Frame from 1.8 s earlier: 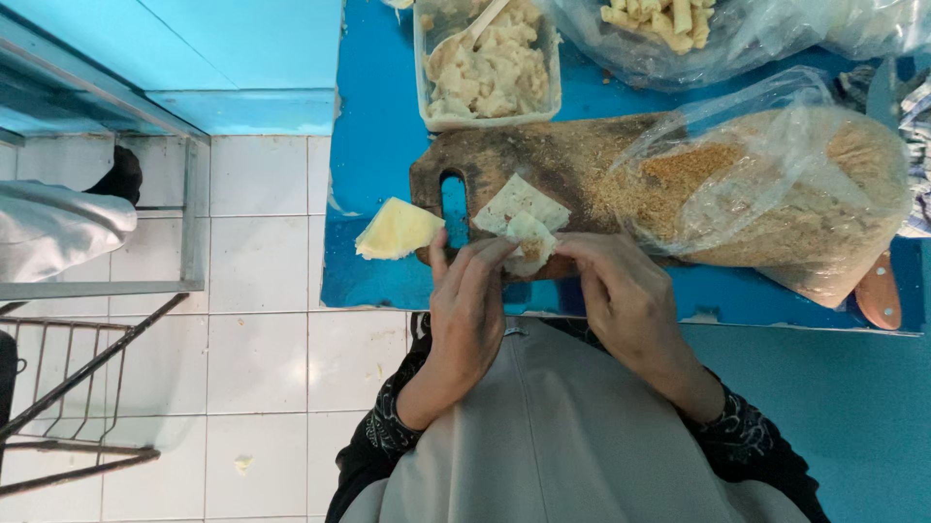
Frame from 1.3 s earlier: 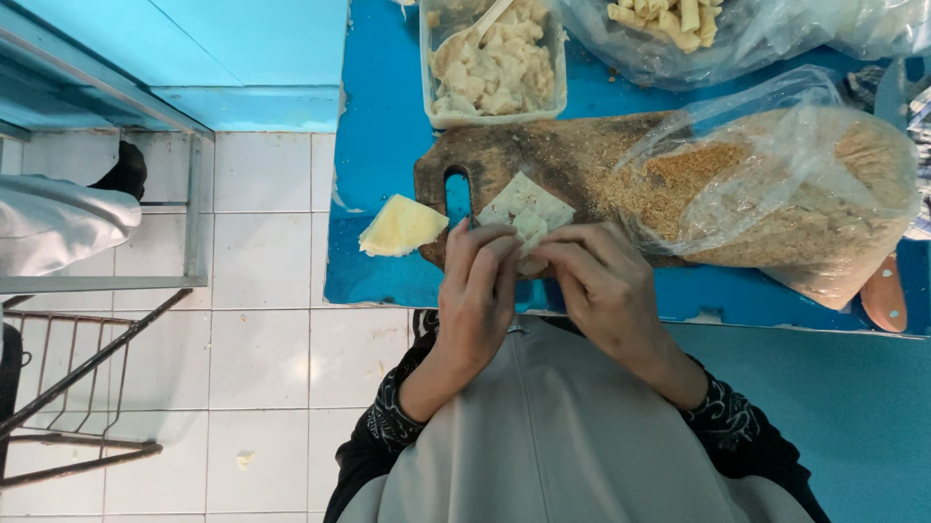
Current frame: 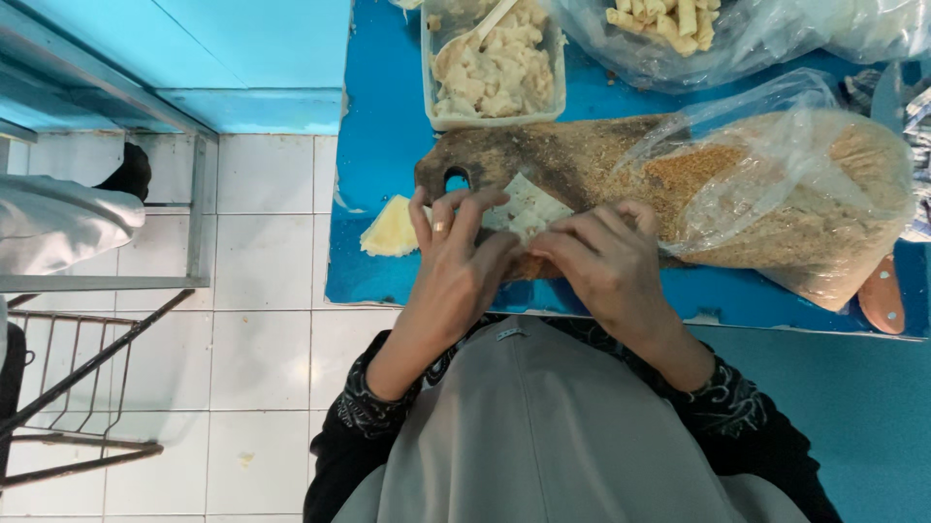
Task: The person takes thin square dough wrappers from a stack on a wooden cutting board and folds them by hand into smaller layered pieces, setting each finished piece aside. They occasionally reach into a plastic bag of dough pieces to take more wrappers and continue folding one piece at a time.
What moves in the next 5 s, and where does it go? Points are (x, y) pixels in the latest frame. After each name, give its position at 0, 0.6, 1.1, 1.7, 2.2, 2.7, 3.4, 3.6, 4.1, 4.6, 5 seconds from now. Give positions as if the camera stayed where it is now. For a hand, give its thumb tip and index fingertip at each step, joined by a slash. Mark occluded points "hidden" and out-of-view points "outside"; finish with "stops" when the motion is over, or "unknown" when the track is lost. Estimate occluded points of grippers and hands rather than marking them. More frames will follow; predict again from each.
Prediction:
thin dough wrapper with filling: (525, 240) (523, 239) (520, 229) (520, 225) (522, 213) hidden hidden hidden hidden hidden hidden
left hand: (510, 257)/(508, 244) (514, 243)/(510, 234) (515, 234)/(508, 221) (513, 233)/(510, 216) (509, 218)/(515, 196) (511, 222)/(522, 202) (514, 228)/(512, 217) (493, 229)/(492, 192) (493, 228)/(498, 205) (512, 236)/(519, 210) (517, 250)/(527, 217)
right hand: (540, 257)/(538, 246) (531, 237)/(538, 228) (533, 235)/(535, 227) (533, 226)/(537, 219) (532, 213)/(537, 206) (549, 221)/(535, 212) (545, 237)/(537, 222) (546, 233)/(532, 215) (546, 243)/(529, 214) (550, 247)/(531, 218) (565, 221)/(571, 212)

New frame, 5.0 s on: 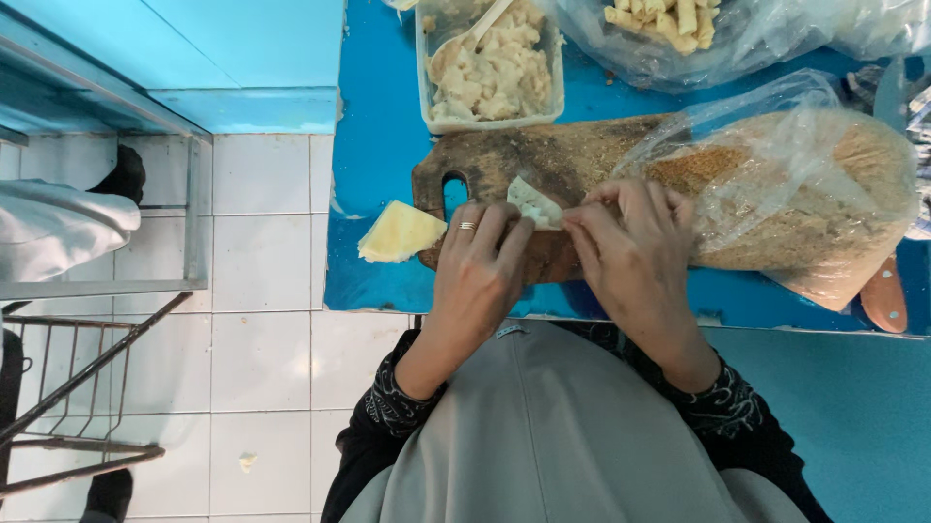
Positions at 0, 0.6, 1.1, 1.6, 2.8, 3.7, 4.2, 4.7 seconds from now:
speckled pale dough wrapper: (534, 205) (528, 204) (525, 197) (527, 214) (525, 190) (529, 239) hidden hidden
left hand: (517, 252)/(526, 219) (519, 251)/(527, 219) (511, 244)/(518, 212) (517, 241)/(519, 228) (452, 220)/(444, 192) (516, 241)/(508, 225) (386, 227)/(357, 201) (385, 242)/(378, 229)
right hand: (565, 223)/(571, 214) (558, 222)/(559, 208) (545, 230)/(538, 212) (541, 236)/(541, 227) (518, 147)/(536, 136) (525, 254)/(513, 202) (719, 37)/outside (465, 255)/(445, 187)

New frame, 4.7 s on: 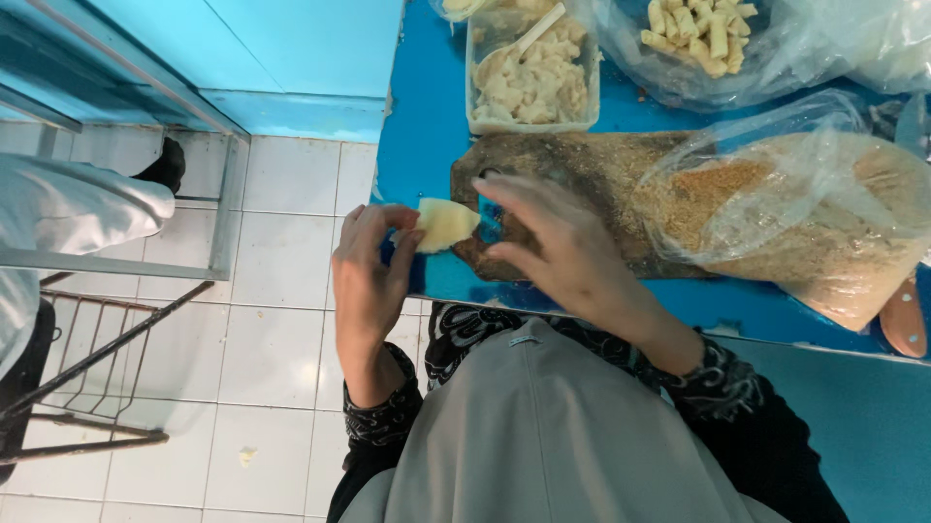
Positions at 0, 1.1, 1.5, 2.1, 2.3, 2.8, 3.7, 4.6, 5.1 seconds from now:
stack of yellow dough wrappers: (444, 224) (435, 226) (435, 222) (425, 228) (425, 228) (425, 228) (493, 225) (551, 247) (555, 243)
pale square dough wrapper: hidden (619, 205) (611, 224) (556, 257) (550, 231) (580, 257) (542, 200) stops
left hand: (415, 235)/(410, 222) (406, 224)/(404, 212) (411, 217)/(409, 201) (540, 258)/(546, 259) (539, 256)/(548, 256) (507, 248)/(510, 233) (474, 238)/(461, 226) (527, 250)/(524, 246) (547, 262)/(540, 250)
right hand: (492, 251)/(481, 183) (633, 213)/(648, 217) (611, 218)/(627, 219) (591, 238)/(614, 187) (561, 267)/(573, 236) (605, 239)/(590, 235) (530, 271)/(523, 253) (582, 243)/(571, 236) (560, 271)/(572, 255)

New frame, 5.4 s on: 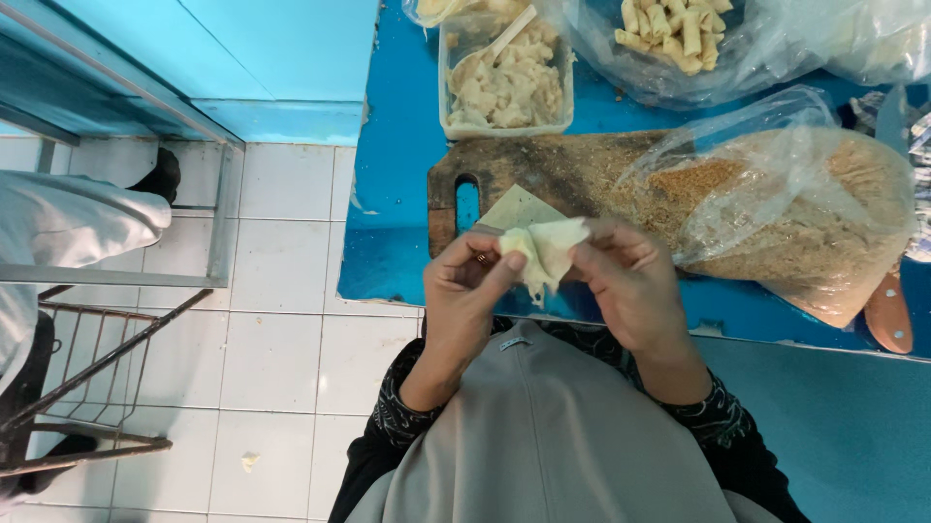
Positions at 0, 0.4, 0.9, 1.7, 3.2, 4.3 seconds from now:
stack of yellow dough wrappers: (527, 257) (493, 246) (412, 245) (516, 261) (398, 241) (386, 237)
thin yellowish dough wrapper: (561, 241) (588, 217) (525, 222) hidden (520, 219) (520, 219)
ragged thin dough wrapper: hidden hidden hidden (534, 234) (506, 249) (519, 246)
left hand: (517, 256)/(512, 251) (462, 256)/(455, 248) (392, 238)/(376, 228) (494, 252)/(489, 245) (391, 218)/(371, 193) (533, 261)/(525, 248)
right hand: (579, 248)/(571, 235) (630, 216)/(614, 199) (517, 254)/(521, 246) (545, 246)/(550, 233) (540, 265)/(531, 221) (595, 139)/(568, 123)

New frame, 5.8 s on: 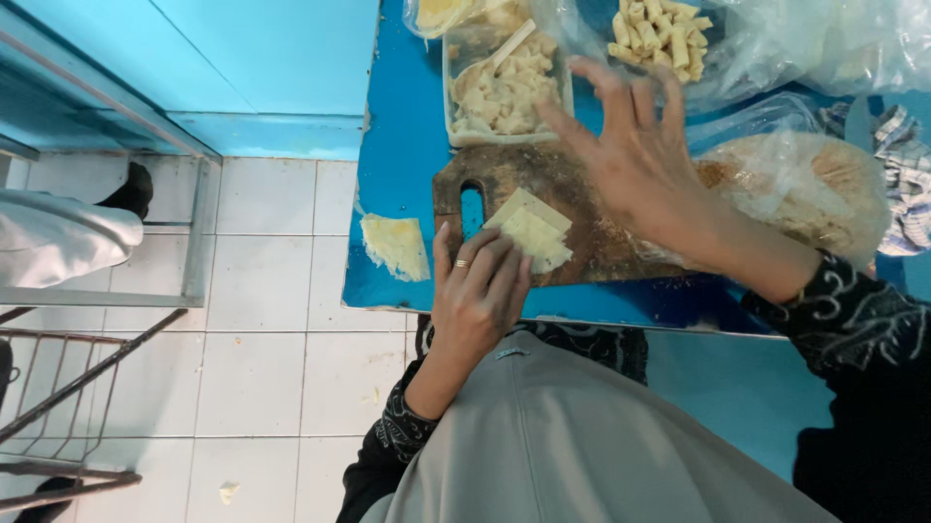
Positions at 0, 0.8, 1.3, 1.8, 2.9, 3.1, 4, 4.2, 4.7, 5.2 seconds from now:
ragged thin dough wrapper: (538, 245) (538, 245) (538, 245) (538, 245) (524, 255) (529, 253) (530, 245) (527, 243) (525, 240) (525, 231)
left hand: (523, 257)/(516, 249) (485, 276)/(472, 263) (490, 276)/(483, 271) (502, 278)/(498, 270) (502, 292)/(511, 264) (511, 277)/(516, 258) (510, 267)/(509, 257) (511, 260)/(504, 246) (515, 257)/(511, 251) (510, 256)/(512, 242)
right hand: (602, 140)/(541, 113) (664, 243)/(647, 199) (616, 232)/(627, 195) (576, 260)/(554, 237) (549, 277)/(536, 261) (541, 298)/(537, 265) (529, 265)/(530, 255) (526, 262)/(530, 253) (530, 265)/(532, 253) (528, 254)/(533, 238)

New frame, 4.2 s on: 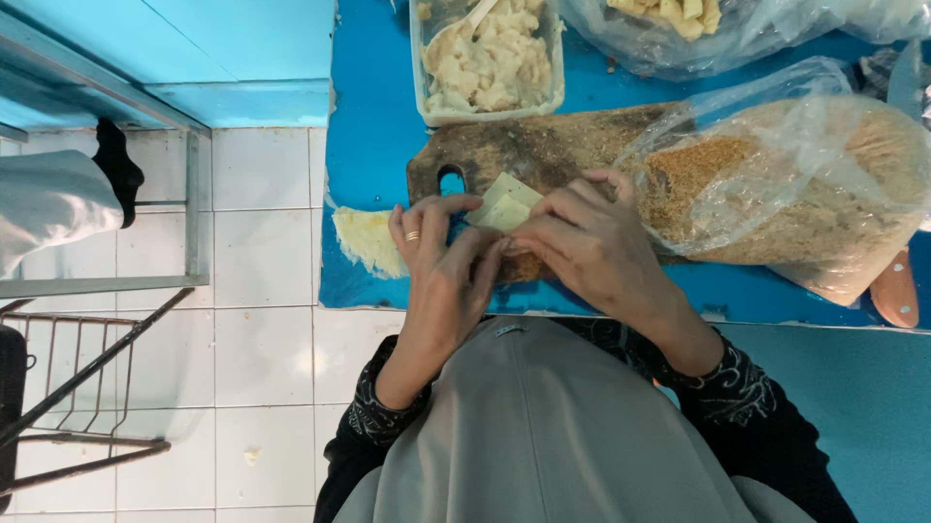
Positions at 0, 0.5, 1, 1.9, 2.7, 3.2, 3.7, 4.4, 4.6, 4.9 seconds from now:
left hand: (502, 246)/(494, 231) (506, 242)/(501, 236) (501, 241)/(503, 226) (508, 242)/(493, 203) (502, 239)/(493, 223) (478, 250)/(465, 241) (484, 250)/(471, 246) (494, 255)/(491, 241) (491, 250)/(493, 228) (504, 243)/(501, 222)
right hand: (518, 248)/(523, 238) (522, 251)/(523, 239) (519, 239)/(524, 221) (503, 155)/(536, 132) (728, 9)/outside (676, 230)/(662, 197) (669, 212)/(668, 190) (595, 245)/(561, 222) (585, 249)/(564, 225) (569, 245)/(551, 228)

